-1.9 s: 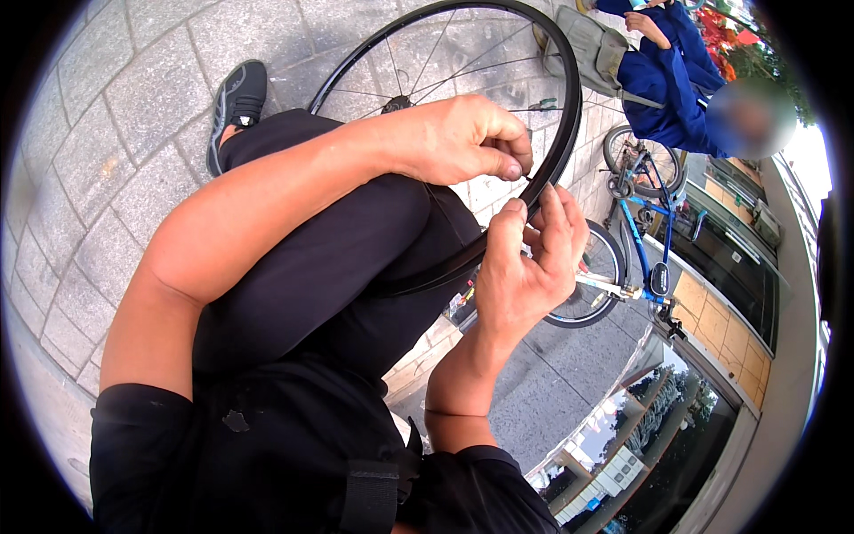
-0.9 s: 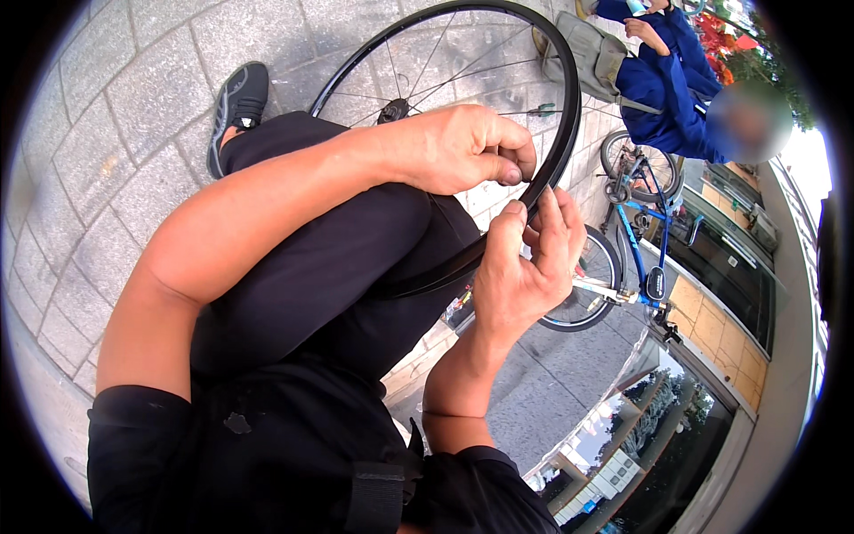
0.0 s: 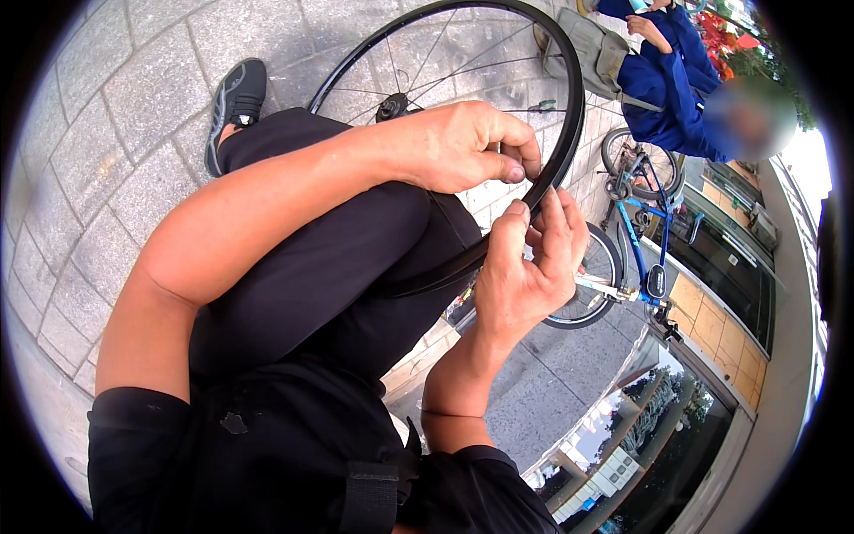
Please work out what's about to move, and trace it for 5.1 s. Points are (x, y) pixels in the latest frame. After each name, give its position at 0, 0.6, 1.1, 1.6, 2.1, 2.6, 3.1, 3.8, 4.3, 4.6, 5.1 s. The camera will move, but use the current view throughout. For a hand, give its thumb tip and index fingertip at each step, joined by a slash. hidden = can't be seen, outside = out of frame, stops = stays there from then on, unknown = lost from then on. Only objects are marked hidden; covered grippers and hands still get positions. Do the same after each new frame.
black bicycle wheel without tire: (434, 132) (432, 130) (432, 130) (433, 130) (432, 129) (433, 129) (433, 130) (437, 132) (438, 128) (444, 124) (463, 127)
left hand: (513, 172)/(526, 175) (510, 175)/(524, 177) (508, 170)/(525, 175) (509, 172)/(528, 176) (509, 173)/(529, 175) (510, 172)/(527, 175) (514, 172)/(525, 175) (512, 169)/(521, 170) (523, 181)/(529, 183) (517, 179)/(515, 180) (496, 166)/(496, 165)

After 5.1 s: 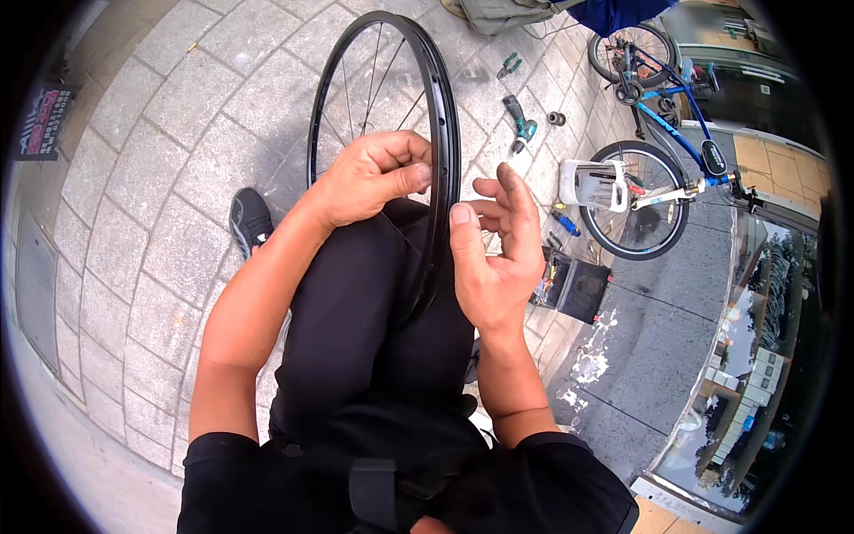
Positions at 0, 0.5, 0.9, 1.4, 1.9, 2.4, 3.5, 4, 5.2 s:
black bicycle wheel without tire: (382, 160) (392, 154) (396, 156) (393, 157) (387, 155) (393, 158) (424, 159) stops
left hand: (427, 171)/(435, 168) (414, 169)/(419, 165) (412, 165)/(420, 161) (407, 169)/(418, 163) (405, 175)/(410, 158) (411, 172)/(416, 168) (494, 133)/(502, 131) (497, 136)/(504, 133) (510, 139)/(510, 131)
right hand: (456, 212)/(508, 166) (494, 182)/(499, 158) (493, 176)/(486, 158) (487, 172)/(478, 156) (488, 174)/(474, 158) (479, 178)/(471, 157) (524, 170)/(521, 159) (527, 168)/(524, 159) (518, 171)/(517, 163)

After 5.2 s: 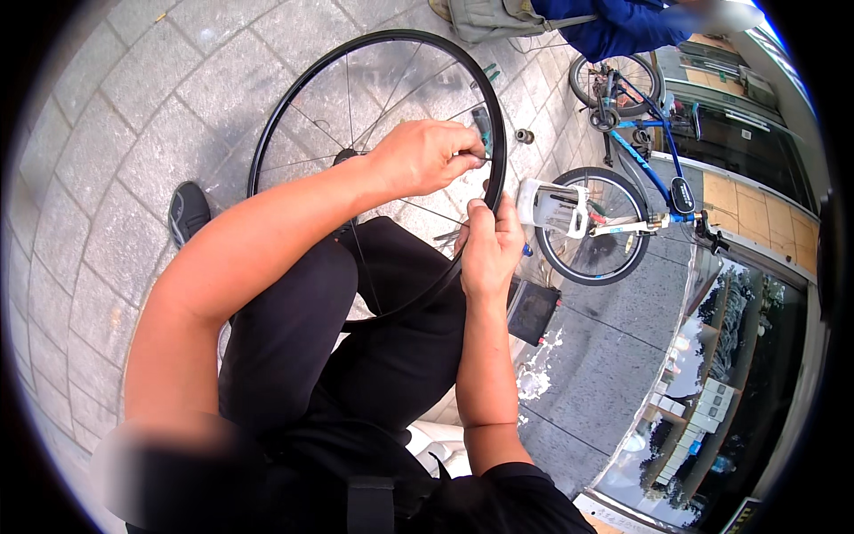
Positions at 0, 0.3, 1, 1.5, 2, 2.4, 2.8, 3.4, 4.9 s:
black bicycle wheel without tire: (372, 174) (367, 177) (364, 195) (363, 193) (364, 195) (348, 219) (329, 215) (325, 219) (287, 275)
left hand: (474, 163)/(475, 153) (429, 167)/(431, 155) (345, 317)/(348, 310) (326, 322)/(323, 316) (330, 305)/(330, 294) (362, 149)/(365, 111) (346, 125)/(355, 95) (339, 115)/(349, 93) (342, 215)/(298, 84)
right hand: (477, 200)/(477, 190) (475, 192)/(472, 190) (485, 198)/(481, 195) (489, 200)/(486, 198) (485, 201)/(481, 198) (372, 254)/(395, 221) (337, 279)/(380, 231) (339, 270)/(379, 224) (464, 207)/(430, 194)

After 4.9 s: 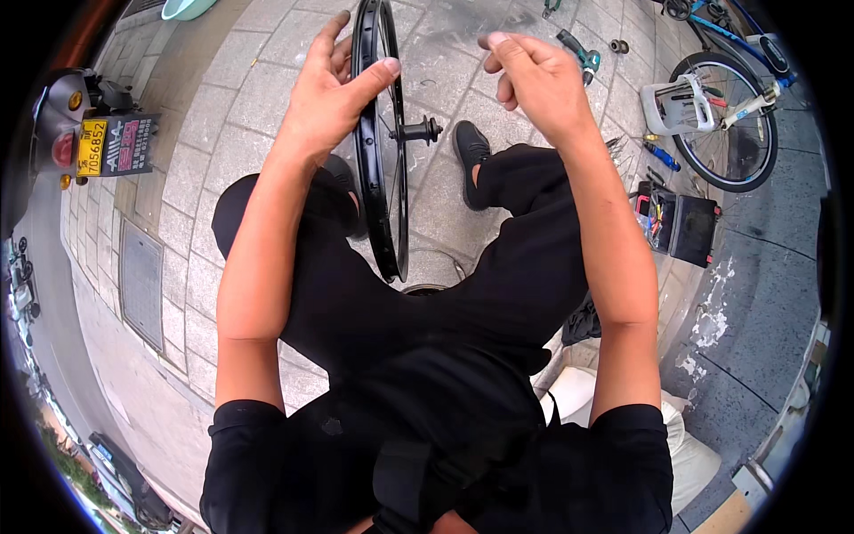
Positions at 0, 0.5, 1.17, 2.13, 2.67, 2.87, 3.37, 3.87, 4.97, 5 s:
black bicycle wheel without tire: (388, 133) (371, 119) (380, 103) (434, 128) (424, 139) (450, 124) (466, 123) (469, 122) (463, 122) (462, 122)
thin metal spoke: hidden (544, 165) (533, 172) (485, 94) outside (324, 32) (385, 127) (402, 116) stops
left hand: (400, 62)/(352, 20) (283, 48)/(275, 21) (292, 8)/outside (366, 5)/(376, 14) outside (297, 43)/(313, 38) (364, 124)/(373, 122) (379, 115)/(387, 116) (377, 120)/(381, 121) (377, 119)/(381, 120)
right hand: (496, 37)/(481, 50) (557, 171)/(552, 178) (524, 169)/(523, 167) (424, 29)/(424, 18) (455, 124)/(505, 80) (505, 108)/(529, 73) (549, 111)/(565, 80) (553, 123)/(570, 94) (544, 123)/(557, 96) (545, 123)/(555, 99)

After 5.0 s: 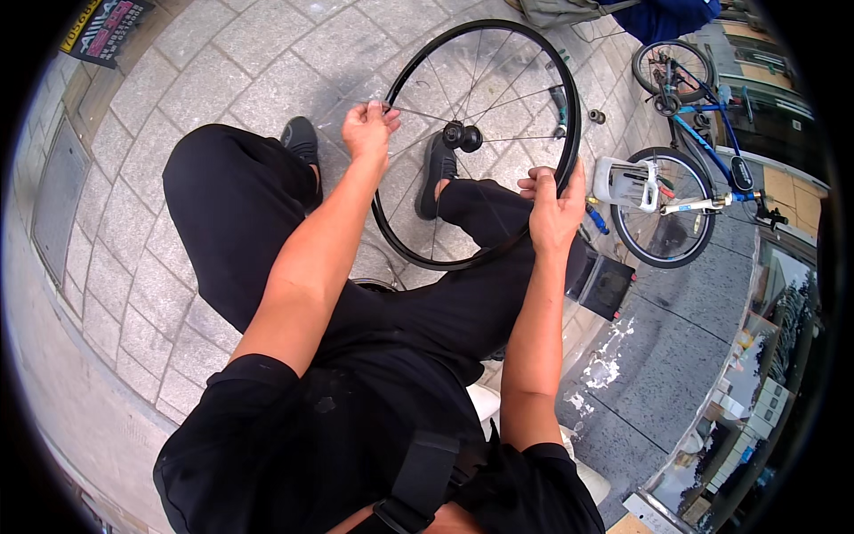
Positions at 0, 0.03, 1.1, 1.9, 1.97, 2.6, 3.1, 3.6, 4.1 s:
black bicycle wheel without tire: (471, 140) (471, 140) (457, 137) (432, 138) (439, 136) (445, 141) (449, 141) (435, 133) (400, 120)
left hand: (375, 101)/(376, 104) (376, 101)/(376, 103) (375, 107)/(381, 112) (416, 117)/(416, 120) (416, 117)/(416, 120) (423, 118)/(422, 123) (426, 117)/(426, 122) (428, 100)/(424, 109) (413, 150)/(399, 110)
right hand: (546, 170)/(562, 152) (546, 170)/(559, 153) (510, 166)/(538, 137) (484, 165)/(489, 139) (494, 154)/(491, 136) (472, 132)/(476, 128) (460, 134)/(463, 131) (439, 127)/(441, 122) (434, 125)/(434, 125)

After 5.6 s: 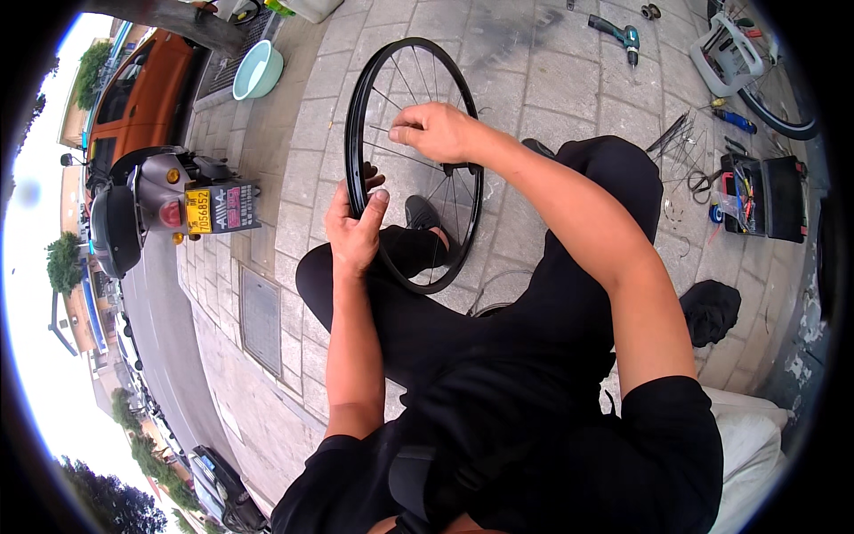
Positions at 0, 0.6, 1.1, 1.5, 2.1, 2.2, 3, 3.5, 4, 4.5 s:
black bicycle wheel without tire: (419, 166) (418, 165) (411, 167) (398, 183) (404, 177) (403, 178) (406, 174) (421, 158) (413, 142) (412, 132)
left hand: (384, 192)/(370, 170) (382, 192)/(370, 176) (360, 205)/(325, 162) (323, 203)/(308, 178) (335, 193)/(329, 187) (334, 192)/(332, 187) (344, 183)/(352, 165) (356, 176)/(341, 151) (319, 144)/(319, 116) (310, 133)/(314, 105)
right hand: (393, 133)/(399, 130) (400, 136)/(405, 130) (354, 159)/(359, 160) (349, 182)/(343, 178) (353, 190)/(349, 203) (351, 188)/(346, 199) (374, 180)/(367, 187) (536, 102)/(530, 107) (637, 232)/(638, 235) (643, 198)/(644, 201)

